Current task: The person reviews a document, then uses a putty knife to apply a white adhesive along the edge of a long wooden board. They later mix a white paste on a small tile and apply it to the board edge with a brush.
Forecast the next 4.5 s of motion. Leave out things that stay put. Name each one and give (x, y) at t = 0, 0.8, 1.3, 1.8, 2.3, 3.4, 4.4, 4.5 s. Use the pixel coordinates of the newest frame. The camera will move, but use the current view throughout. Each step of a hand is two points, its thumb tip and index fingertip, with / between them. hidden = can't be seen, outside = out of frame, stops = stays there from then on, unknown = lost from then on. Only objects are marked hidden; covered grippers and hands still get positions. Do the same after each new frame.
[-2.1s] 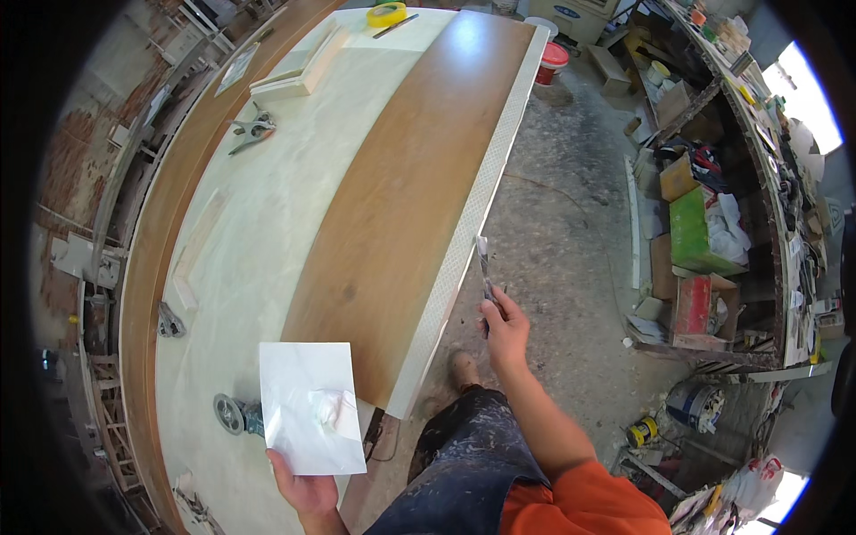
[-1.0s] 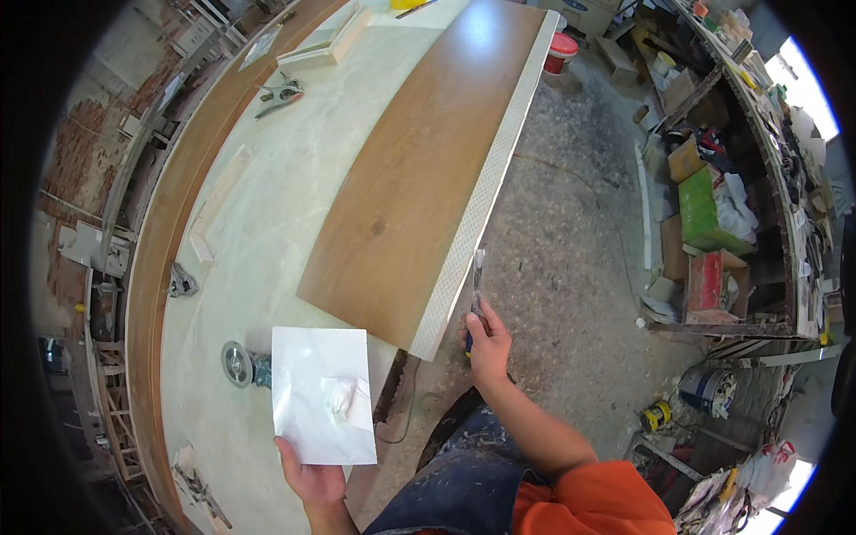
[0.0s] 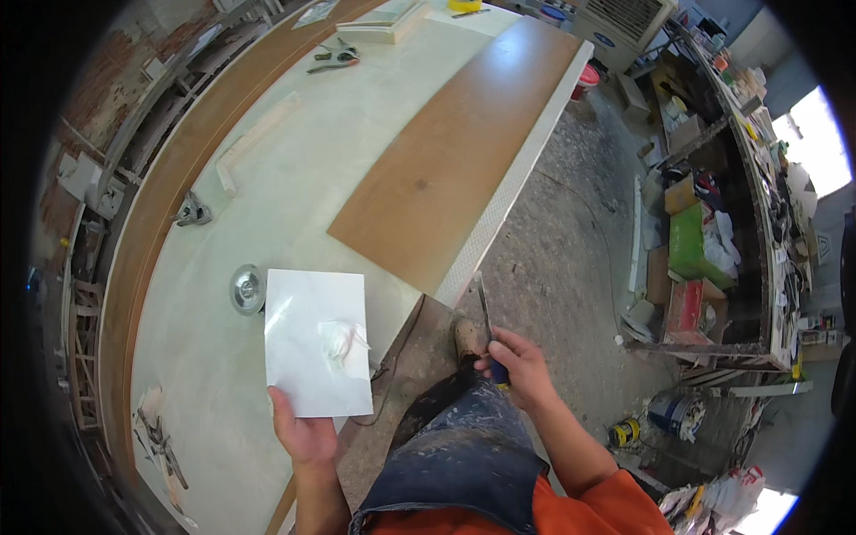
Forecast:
white tile with paste: (317, 344) (308, 370) (307, 394) (254, 455) outside outside (221, 525) (221, 523)
putty knife with blue handle: (488, 332) (452, 346) (397, 417) (397, 461) outside outside (340, 518) (347, 510)
left hand: (265, 388)/(287, 355) (257, 413)/(280, 380) (263, 433)/(284, 399) (250, 501)/(248, 467) outside outside outside/(209, 521) outside/(209, 520)
right hand: (493, 345)/(487, 331) (445, 365)/(448, 349) (423, 441)/(411, 409) (431, 486)/(414, 466) outside outside (340, 531)/(344, 515) (346, 522)/(350, 506)

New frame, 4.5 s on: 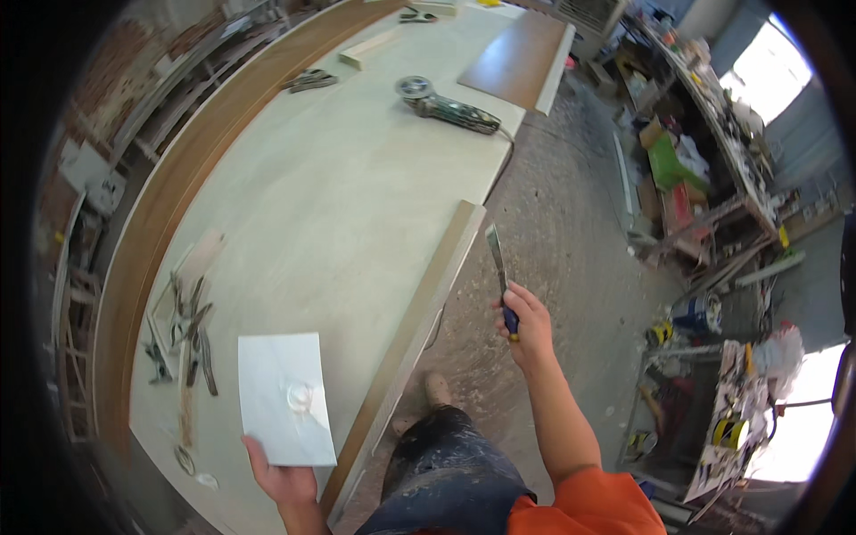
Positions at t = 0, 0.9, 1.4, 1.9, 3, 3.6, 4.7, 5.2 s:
white tile with paste: (285, 400) (294, 397) (283, 422) (273, 444) (252, 511) (250, 510) hidden outside
putty knife with blue handle: (503, 282) (483, 273) (474, 318) (447, 329) outside (433, 398) (404, 462) (384, 456)
right hand: (506, 298)/(501, 287) (482, 289)/(486, 279) (478, 332)/(480, 319) (443, 348)/(449, 335) outside (432, 410)/(436, 394) (404, 476)/(409, 457) (379, 471)/(388, 455)

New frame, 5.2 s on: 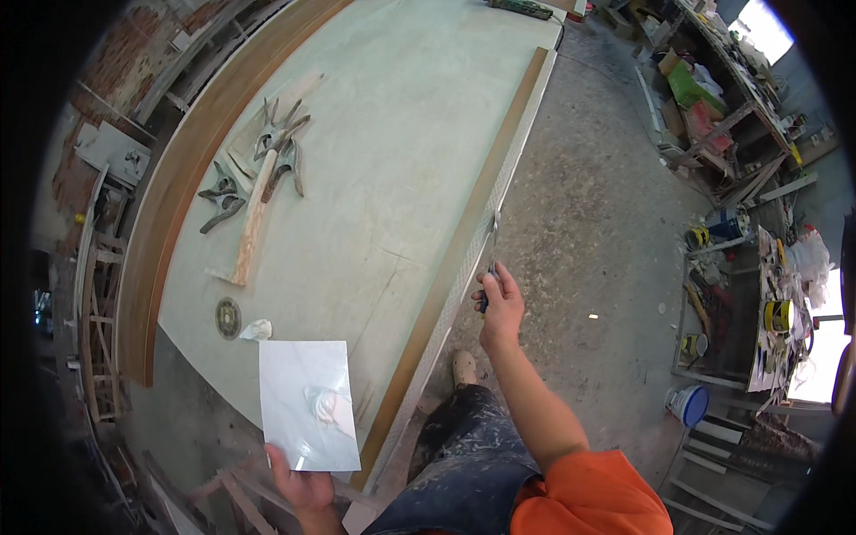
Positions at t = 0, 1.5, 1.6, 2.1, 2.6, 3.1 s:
white tile with paste: (308, 405) (282, 446) (286, 441) (295, 438) (292, 437) (279, 445)
putty knife with blue handle: (491, 261) (479, 388) (479, 364) (465, 346) (452, 414) (429, 412)
left hand: (264, 446)/(282, 410) (239, 471)/(259, 442) (242, 468)/(263, 439) (249, 466)/(271, 436) (240, 453)/(266, 429) (229, 458)/(256, 436)
right hand: (487, 277)/(492, 264) (480, 406)/(480, 384) (480, 381)/(481, 361) (462, 367)/(468, 351) (454, 431)/(455, 413) (425, 429)/(433, 411)

